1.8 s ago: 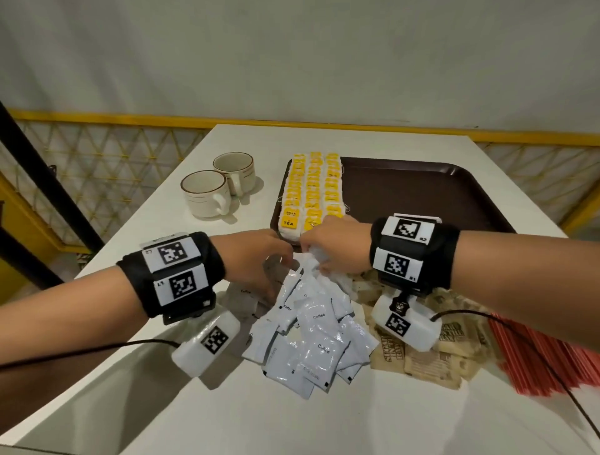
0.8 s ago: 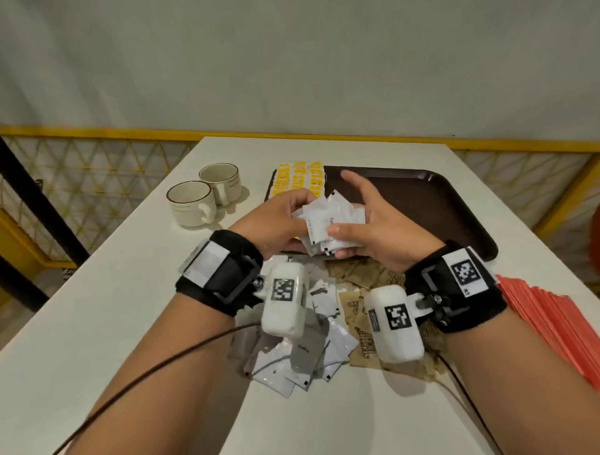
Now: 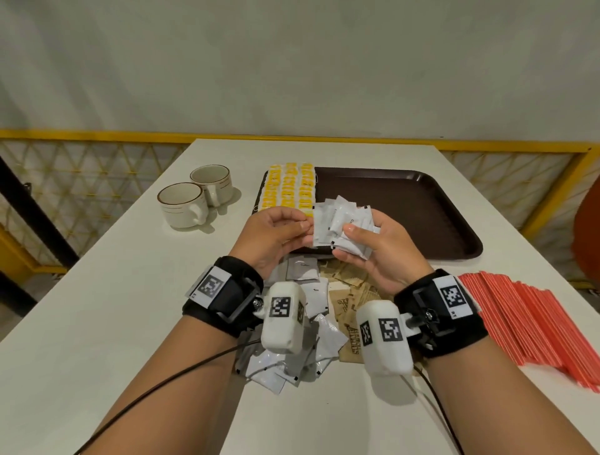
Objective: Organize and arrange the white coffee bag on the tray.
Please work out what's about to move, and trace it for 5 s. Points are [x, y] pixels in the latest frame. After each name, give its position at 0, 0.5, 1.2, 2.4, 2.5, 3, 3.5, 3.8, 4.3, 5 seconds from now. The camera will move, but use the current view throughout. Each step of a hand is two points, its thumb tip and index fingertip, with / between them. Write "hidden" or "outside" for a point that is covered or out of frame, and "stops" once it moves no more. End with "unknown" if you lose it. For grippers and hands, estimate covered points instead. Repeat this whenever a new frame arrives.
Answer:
bunch of white coffee sachets: [343, 226] [363, 222] [348, 229] [361, 225] [353, 229] [343, 240] [351, 238] [353, 235] [349, 234] [360, 231]
small stack of white coffee sachets: hidden [306, 222] [315, 220] [298, 218] [297, 219] [295, 223] [300, 233] [301, 232] [285, 232] [299, 235]
left hand: [307, 224]/[307, 218] [297, 218]/[304, 212] [323, 217]/[325, 204] [298, 211]/[302, 202] [298, 213]/[304, 205] [305, 220]/[316, 210] [333, 248]/[322, 228] [315, 234]/[322, 233] [306, 217]/[304, 222] [317, 235]/[318, 226]
right hand: [344, 225]/[340, 212] [361, 221]/[360, 210] [345, 227]/[336, 214] [355, 224]/[351, 214] [347, 229]/[342, 218] [335, 238]/[332, 225] [335, 237]/[339, 222] [346, 236]/[341, 221] [342, 237]/[344, 220] [345, 231]/[347, 219]

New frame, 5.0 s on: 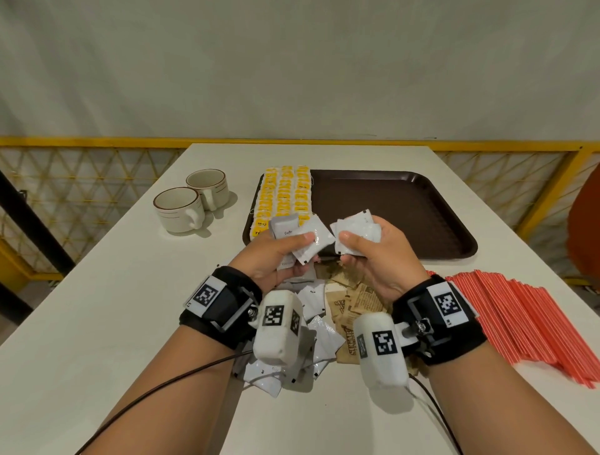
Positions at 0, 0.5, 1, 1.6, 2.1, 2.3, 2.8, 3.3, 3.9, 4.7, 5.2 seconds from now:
bunch of white coffee sachets: [355, 233] [347, 237] [338, 237] [339, 242] [345, 240] [343, 241] [343, 246] [335, 240] [329, 244] [316, 236] hidden
left hand: [312, 237]/[313, 229] [313, 246]/[321, 219] [307, 246]/[314, 221] [317, 232]/[311, 229] [330, 253]/[320, 240] [329, 246]/[320, 240] [329, 252]/[320, 247] [315, 242]/[313, 233] [326, 239]/[325, 229] [288, 197]/[327, 218] [299, 202]/[331, 223]
right hand: [340, 232]/[342, 221] [334, 242]/[335, 225] [342, 241]/[334, 223] [333, 242]/[333, 230] [325, 253]/[329, 233] [324, 255]/[328, 232] [323, 267]/[328, 239] [327, 259]/[333, 231] [320, 255]/[325, 228] [321, 228]/[313, 200] [305, 277]/[289, 202]

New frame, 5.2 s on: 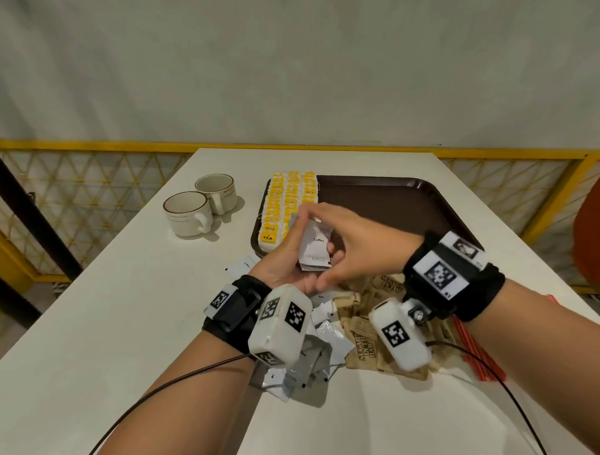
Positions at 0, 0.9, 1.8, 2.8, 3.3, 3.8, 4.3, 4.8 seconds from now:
small stack of white coffee sachets: [315, 245] [310, 246] [281, 209] [291, 157] [291, 163] [288, 165] stops
white coffee sachet: hidden hidden [347, 172] [356, 145] [327, 182] stops
left hand: [310, 208]/[341, 228] [334, 249]/[336, 235] [309, 201]/[305, 210] [314, 160]/[305, 166] [311, 167]/[305, 170] stops
right hand: [316, 282]/[299, 207] [326, 266]/[305, 208] [350, 173]/[344, 169] [355, 146]/[364, 142] [329, 185]/[337, 181] stops

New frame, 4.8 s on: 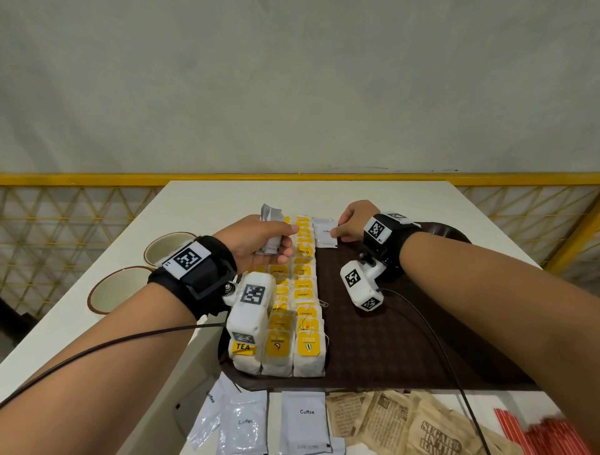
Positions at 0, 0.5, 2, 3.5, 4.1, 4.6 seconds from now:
small stack of white coffee sachets: [271, 229] [287, 216] [297, 189] [320, 193] [319, 199] [325, 204]
white coffee sachet: hidden [317, 229] [348, 218] [332, 238] stops
left hand: [299, 228]/[293, 236] [312, 192]/[325, 210] [321, 196]/[310, 199] [321, 214]/[318, 205] [320, 220]/[316, 213] [322, 222]/[321, 214]
right hand: [328, 233]/[338, 228] [305, 217]/[309, 211] [347, 215]/[358, 214] [332, 253]/[339, 237] stops

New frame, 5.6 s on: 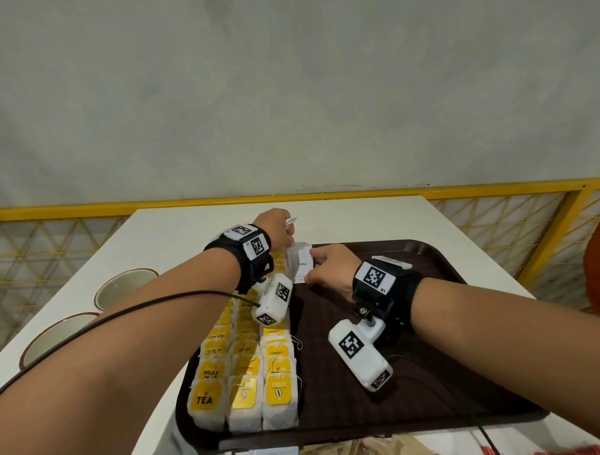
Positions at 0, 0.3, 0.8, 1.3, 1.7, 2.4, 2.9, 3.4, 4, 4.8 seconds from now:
small stack of white coffee sachets: [290, 222] [276, 216] hidden hidden hidden hidden hidden hidden hidden hidden
white coffee sachet: hidden hidden [295, 235] [309, 271] [309, 277] [303, 279] [305, 274] [305, 274] [303, 275] [302, 280]
left hand: [290, 238]/[290, 233] [285, 233]/[280, 229] [301, 199]/[322, 210] [299, 248]/[297, 248] [299, 259]/[300, 256] [273, 234]/[277, 234] [290, 249]/[290, 249] [290, 254]/[285, 254] [271, 226]/[275, 231] [245, 242]/[252, 270]
right hand: [299, 282]/[309, 273] [305, 280]/[307, 266] [298, 227]/[293, 232] [305, 265]/[310, 266] [308, 275]/[317, 266] [306, 291]/[321, 276] [305, 285]/[313, 269] [301, 286]/[312, 272] [306, 265]/[309, 263] [306, 263]/[311, 250]

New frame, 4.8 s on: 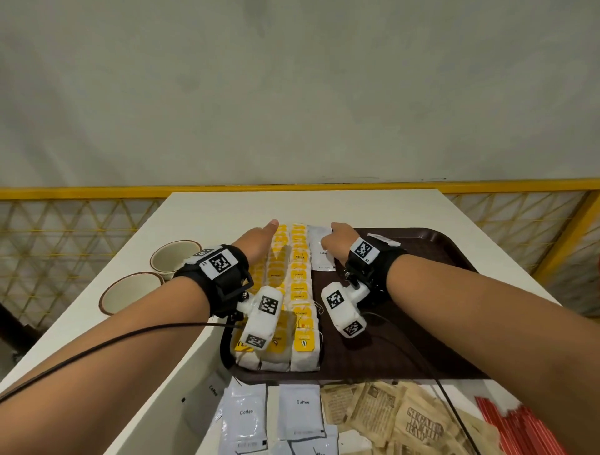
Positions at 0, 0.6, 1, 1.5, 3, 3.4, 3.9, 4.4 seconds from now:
handful of white coffee sachets: hidden outside outside [228, 409] [349, 394] [355, 393] [359, 386] [373, 384]
left hand: [275, 220]/[279, 246] outside/[251, 439] outside [200, 432]/[205, 436] [357, 426]/[361, 397] [341, 381]/[339, 372] [328, 391]/[329, 375] [302, 352]/[314, 336]
right hand: [327, 243]/[331, 233] outside/[269, 405] outside/[250, 417] [290, 397]/[273, 388] [362, 406]/[335, 385] [369, 402]/[350, 391] [377, 394]/[362, 378] [383, 393]/[366, 369]

